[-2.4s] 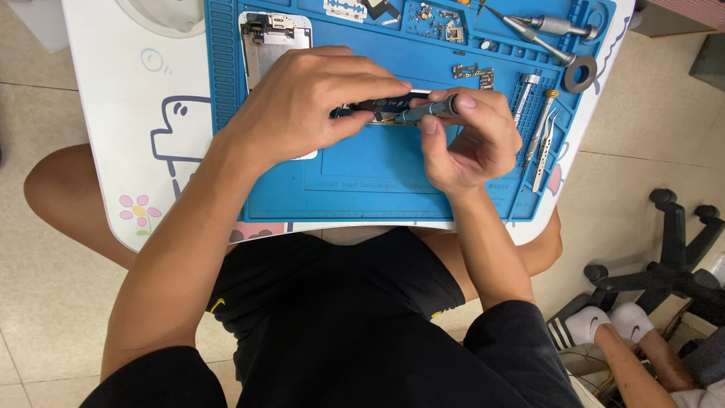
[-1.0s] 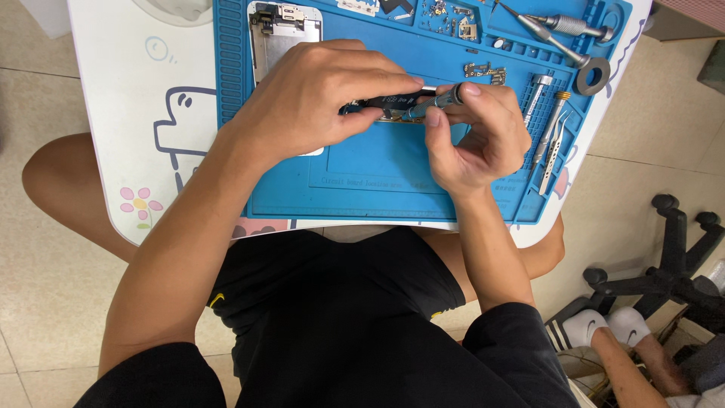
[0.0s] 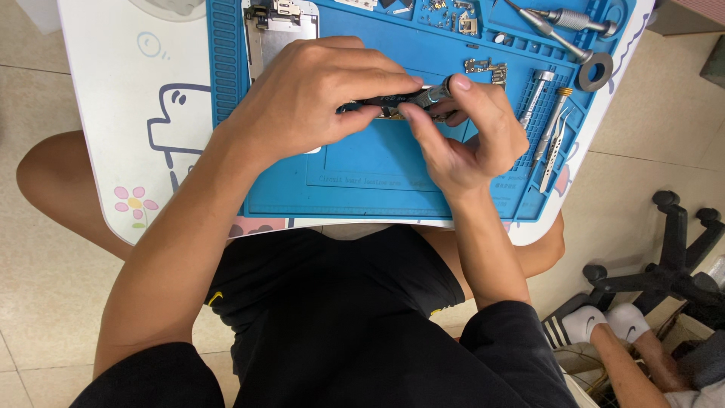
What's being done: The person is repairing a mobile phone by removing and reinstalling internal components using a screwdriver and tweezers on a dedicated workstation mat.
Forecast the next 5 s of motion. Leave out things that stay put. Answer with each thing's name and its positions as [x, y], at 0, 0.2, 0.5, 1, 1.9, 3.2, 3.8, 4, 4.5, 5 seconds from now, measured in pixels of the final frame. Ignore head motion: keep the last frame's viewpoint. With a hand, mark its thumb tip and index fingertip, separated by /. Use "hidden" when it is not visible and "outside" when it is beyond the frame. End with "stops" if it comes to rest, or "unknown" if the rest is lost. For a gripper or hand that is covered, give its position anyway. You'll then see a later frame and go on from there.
right hand: [405, 105]/[459, 85] [398, 111]/[462, 83] [410, 92]/[454, 84] [417, 101]/[447, 87] [419, 94]/[448, 80] [424, 97]/[447, 74] [400, 105]/[444, 98] [445, 103]/[444, 93] [403, 109]/[455, 92] [421, 99]/[444, 83]

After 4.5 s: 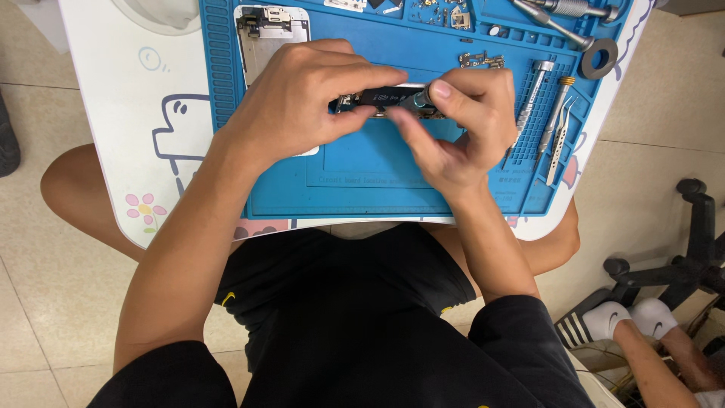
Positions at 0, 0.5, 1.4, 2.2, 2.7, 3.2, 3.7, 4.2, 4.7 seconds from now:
opened phone body with battery: [393, 99] [391, 99] [391, 98] [393, 99] [408, 94] [406, 101] [406, 105] [405, 107] [410, 111]
blue precision screwdriver: [417, 100] [414, 93] [416, 98] [440, 93] [553, 41] [514, 29] [512, 36] [532, 31] [534, 38]
left hand: [375, 106]/[400, 78] [376, 109]/[405, 77] [373, 105]/[402, 75] [372, 107]/[398, 75] [369, 104]/[399, 64] [381, 118]/[392, 63] [381, 120]/[392, 66] [385, 129]/[398, 65] [453, 48]/[446, 32]
right hand: [391, 109]/[439, 90] [411, 98]/[430, 81] [391, 115]/[439, 86] [436, 100]/[474, 78] [558, 50]/[615, 50] [519, 38]/[567, 33] [525, 46]/[572, 32] [549, 41]/[593, 26] [554, 46]/[597, 29]

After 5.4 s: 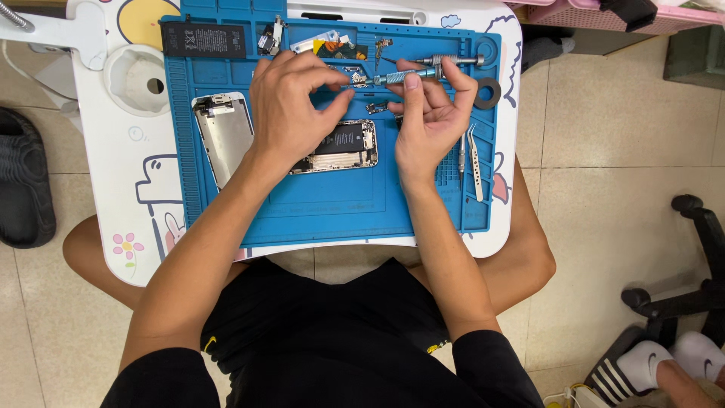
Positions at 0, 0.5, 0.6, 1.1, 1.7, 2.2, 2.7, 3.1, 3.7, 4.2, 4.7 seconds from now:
opened phone body with battery: [332, 147] [332, 147] [332, 147] [332, 147] [328, 147] [326, 140] [326, 134] [314, 133] stops
blue precision screwdriver: [401, 77] [403, 75] [408, 75] [413, 74] [401, 80] [403, 80] [397, 90] [343, 131] [323, 131] stops
left hand: [353, 89]/[347, 82] [345, 82]/[344, 85] [336, 76]/[336, 78] [323, 75]/[319, 76] [314, 169]/[301, 115] [315, 156]/[301, 117] [303, 152]/[306, 104] [296, 136]/[300, 110] [299, 136]/[305, 113] stops
right hand: [412, 81]/[440, 65] [415, 78]/[444, 63] [422, 77]/[450, 63] [428, 77]/[456, 60] [415, 82]/[440, 65] [418, 82]/[445, 64] [413, 91]/[441, 72] [352, 138]/[377, 120] [336, 133]/[340, 121] stops

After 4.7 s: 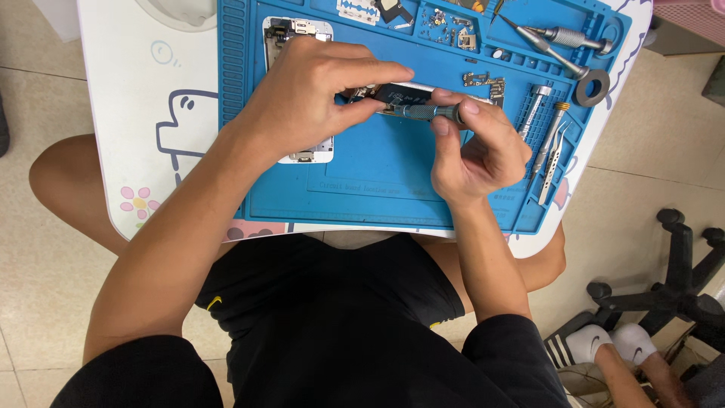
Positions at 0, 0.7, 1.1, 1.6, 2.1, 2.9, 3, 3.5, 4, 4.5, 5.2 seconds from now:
blue precision screwdriver: [426, 112] [427, 114] [427, 112] [437, 107] [432, 112] [413, 121] [413, 124] [412, 123] [423, 115] [407, 126] [405, 121]
left hand: [381, 103]/[408, 74] [380, 104]/[407, 73] [381, 103]/[407, 70] [380, 108]/[413, 74] [376, 120]/[414, 76] [377, 117]/[414, 67] [378, 108]/[413, 66] [385, 105]/[411, 69] stops
right hand: [443, 115]/[463, 106] [445, 118]/[468, 109] [446, 120]/[468, 110] [457, 114]/[482, 99] [452, 116]/[474, 101] [411, 124]/[441, 125] [416, 128]/[442, 131] [406, 130]/[440, 129] [413, 116]/[452, 109] [386, 140]/[428, 133] [390, 124]/[429, 124]

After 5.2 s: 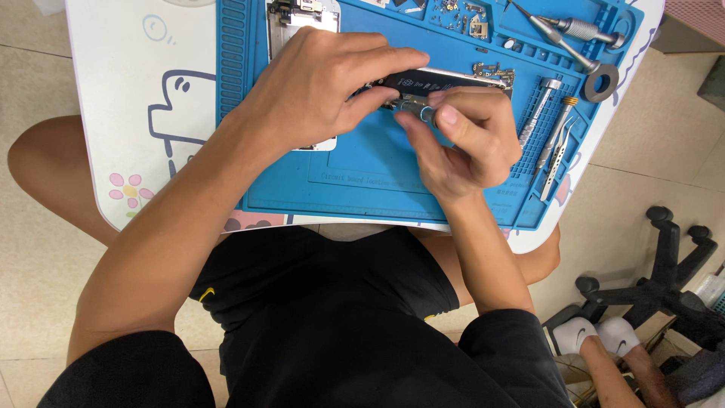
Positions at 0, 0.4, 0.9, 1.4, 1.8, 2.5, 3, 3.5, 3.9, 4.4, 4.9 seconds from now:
blue precision screwdriver: [419, 110] [425, 93] [426, 107] [425, 101] [433, 95] [437, 97] [439, 91] [447, 87] [441, 101] [434, 99] [436, 92]
right hand: [401, 113]/[447, 114] [422, 94]/[447, 78] [409, 104]/[451, 109] [409, 93]/[445, 91] [407, 98]/[458, 81] [410, 95]/[463, 83] [426, 88]/[461, 80] [422, 85]/[475, 73] [414, 96]/[466, 100] [414, 91]/[461, 90] [411, 87]/[459, 81]

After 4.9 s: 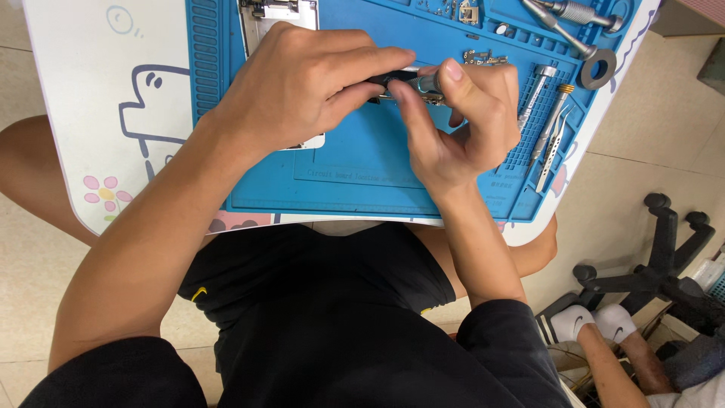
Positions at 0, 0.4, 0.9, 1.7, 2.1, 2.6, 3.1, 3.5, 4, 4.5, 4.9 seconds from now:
blue precision screwdriver: [423, 85] [408, 91] [411, 96] [409, 85] [410, 84] [410, 91] [410, 91] [414, 91] stops
right hand: [398, 79]/[446, 72] [388, 102]/[434, 80] [393, 102]/[443, 89] [418, 89]/[434, 70] [418, 88]/[439, 66] [425, 100]/[434, 81] [390, 101]/[441, 77] [401, 96]/[446, 79] [394, 95]/[446, 75] [401, 83]/[438, 68] [401, 86]/[439, 79]

